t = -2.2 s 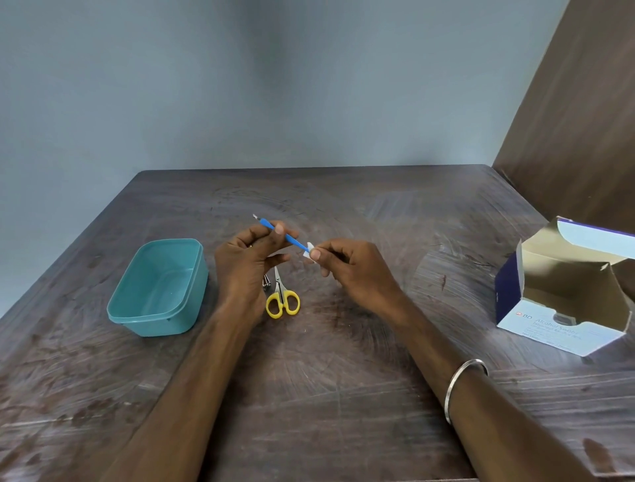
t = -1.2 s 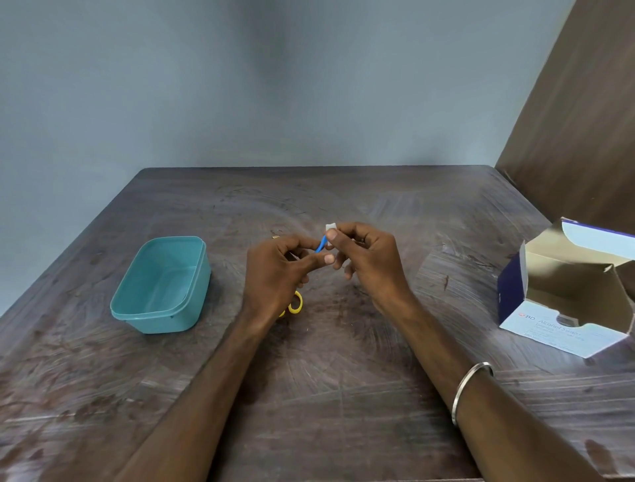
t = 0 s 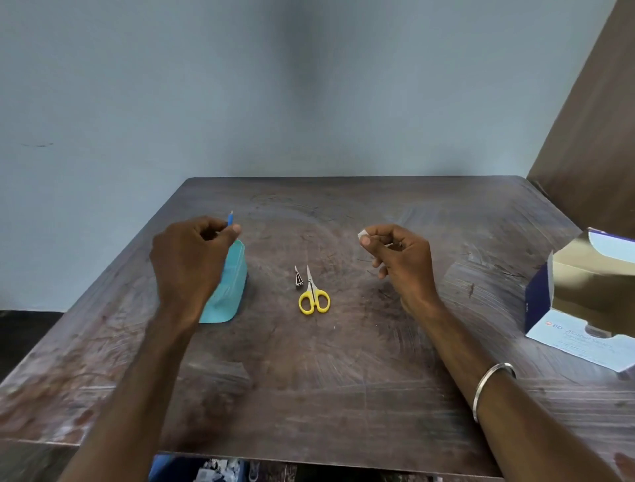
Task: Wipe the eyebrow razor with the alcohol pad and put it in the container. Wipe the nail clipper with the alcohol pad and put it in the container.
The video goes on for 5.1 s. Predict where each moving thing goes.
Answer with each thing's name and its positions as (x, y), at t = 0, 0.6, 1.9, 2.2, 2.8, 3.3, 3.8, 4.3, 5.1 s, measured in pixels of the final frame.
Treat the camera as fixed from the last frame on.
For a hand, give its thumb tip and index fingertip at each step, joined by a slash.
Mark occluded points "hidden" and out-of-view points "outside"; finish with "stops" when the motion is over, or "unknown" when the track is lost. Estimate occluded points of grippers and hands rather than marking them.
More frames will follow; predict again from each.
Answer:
blue eyebrow razor: (230, 221) hidden (225, 288) stops
white alcohol pad: (362, 236) (359, 242) (364, 244) (364, 242) (364, 238) (364, 235) (362, 245) (361, 256) (364, 242)
metal nail clipper: (298, 278) (298, 278) hidden (341, 251) (349, 250) (353, 248) (343, 240) (344, 237) (347, 245)
left hand: (236, 220)/(230, 225) (220, 272)/(220, 273) (304, 258)/(296, 269) (339, 239)/(334, 240) (350, 242)/(345, 247) (344, 239)/(341, 244) (331, 229)/(327, 236) (331, 228)/(327, 234) (349, 254)/(349, 250)
right hand: (364, 237)/(366, 234) (364, 240)/(366, 230) (367, 245)/(365, 237) (357, 247)/(358, 240) (348, 256)/(351, 248) (359, 243)/(364, 243) (352, 247)/(358, 245) (360, 239)/(360, 251) (369, 239)/(368, 232)

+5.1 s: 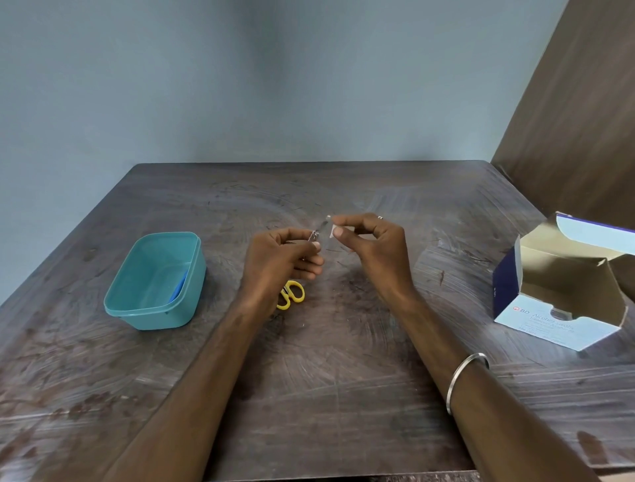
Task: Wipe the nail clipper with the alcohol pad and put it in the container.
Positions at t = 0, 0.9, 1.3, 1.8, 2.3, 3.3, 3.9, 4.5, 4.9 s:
metal nail clipper: (314, 237) (322, 248) (322, 247) (320, 243) (327, 249) (320, 236) (320, 235) (325, 240) (320, 231)
left hand: (316, 245)/(317, 241) (329, 254)/(327, 237) (328, 255)/(327, 240) (323, 252)/(325, 238) (332, 262)/(331, 240) (309, 239)/(319, 235) (310, 239)/(323, 238) (314, 242)/(328, 239) (314, 231)/(319, 234)
right hand: (338, 228)/(336, 221) (328, 232)/(332, 229) (328, 233)/(331, 235) (339, 223)/(330, 235) (345, 221)/(335, 236) (339, 222)/(333, 228) (333, 226)/(330, 230) (331, 227)/(335, 237) (337, 230)/(341, 215)

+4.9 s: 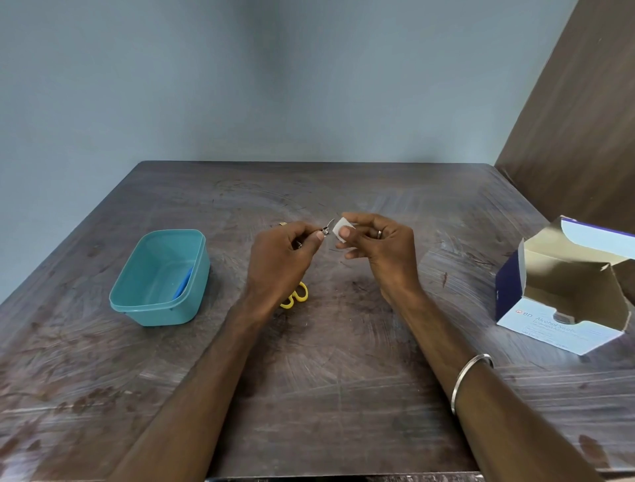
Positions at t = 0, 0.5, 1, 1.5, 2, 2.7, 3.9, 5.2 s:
left hand: (319, 230)/(324, 234) (322, 232)/(324, 232) (323, 233)/(328, 233) (323, 233)/(326, 234) (323, 233)/(327, 236) (323, 231)/(326, 237) (325, 233)/(331, 238) (330, 244)/(333, 237)
right hand: (342, 230)/(346, 215) (338, 229)/(342, 219) (337, 230)/(340, 219) (337, 232)/(340, 219) (336, 233)/(340, 221) (344, 224)/(349, 211) (341, 224)/(340, 223) (336, 226)/(329, 232)

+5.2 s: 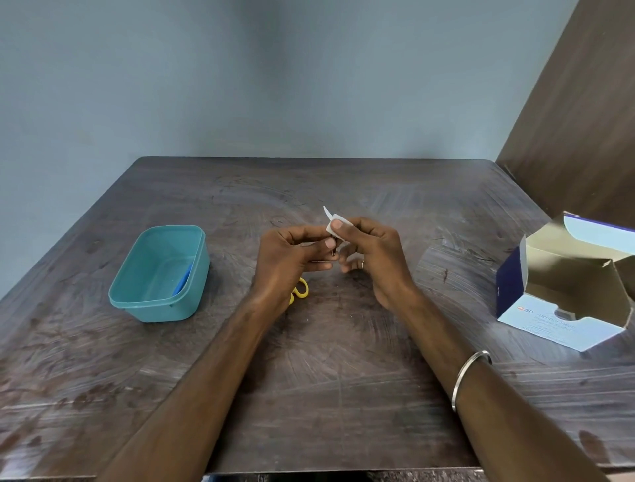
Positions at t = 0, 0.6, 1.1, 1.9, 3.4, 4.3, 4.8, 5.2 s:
white alcohol pad: (338, 226) (329, 243) (329, 250) (335, 254) (334, 235) (329, 240) (328, 239) (328, 251)
metal nail clipper: (330, 221) (326, 227) (321, 231) (323, 231) (329, 235) (322, 232) stops
left hand: (330, 241)/(334, 233) (317, 220)/(323, 232) (318, 219)/(318, 233) (327, 226)/(324, 242) (319, 231)/(330, 225) (313, 232)/(324, 225) (314, 231)/(324, 226) (308, 226)/(320, 222)
right hand: (336, 222)/(330, 228) (322, 247)/(325, 225) (323, 252)/(321, 224) (324, 238)/(326, 233) (331, 230)/(323, 240) (327, 236)/(321, 242) (326, 235)/(321, 238) (322, 249)/(319, 237)

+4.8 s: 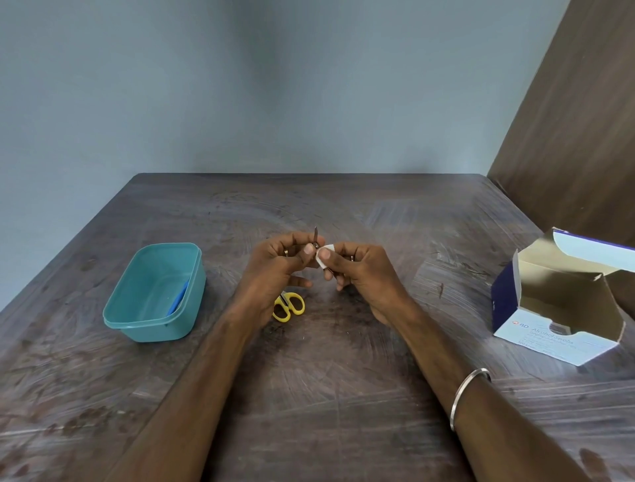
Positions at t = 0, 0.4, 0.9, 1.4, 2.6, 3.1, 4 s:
white alcohol pad: (324, 255) (325, 267) (332, 258) (343, 246) (344, 236) (341, 236) (322, 258)
metal nail clipper: (316, 245) (314, 247) (321, 250) (331, 255) (322, 246) (319, 246) (171, 287)
left hand: (310, 248)/(320, 242) (304, 243)/(316, 239) (308, 240)/(315, 236) (314, 258)/(324, 251) (313, 251)/(313, 245) (314, 257)/(309, 244) (162, 291)/(142, 283)
right hand: (322, 251)/(317, 254) (318, 265)/(315, 254) (329, 255)/(326, 247) (338, 248)/(342, 234) (346, 235)/(347, 231) (342, 235)/(343, 230) (321, 253)/(325, 253)

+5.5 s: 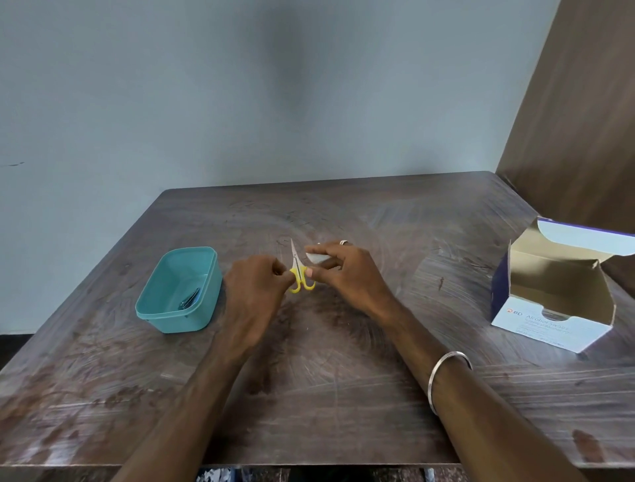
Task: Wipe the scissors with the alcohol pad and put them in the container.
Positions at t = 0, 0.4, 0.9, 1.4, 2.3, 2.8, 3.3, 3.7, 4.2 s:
white alcohol pad: (316, 257) (323, 254) (330, 250) (334, 239) (332, 246) (333, 245) (335, 246) (340, 242) (340, 240)
yellow-handled scissors: (299, 269) (308, 249) (316, 251) (312, 254) (321, 261) stops
left hand: (291, 273)/(286, 284) (293, 248)/(301, 244) (307, 239)/(304, 245) (303, 243)/(302, 247) (315, 246)/(317, 251) stops
right hand: (308, 270)/(307, 248) (324, 258)/(318, 236) (330, 258)/(320, 240) (334, 242)/(340, 223) (328, 242)/(328, 256) (330, 241)/(332, 248) (331, 241)/(336, 251) (336, 238)/(339, 246) (337, 237)/(340, 244)

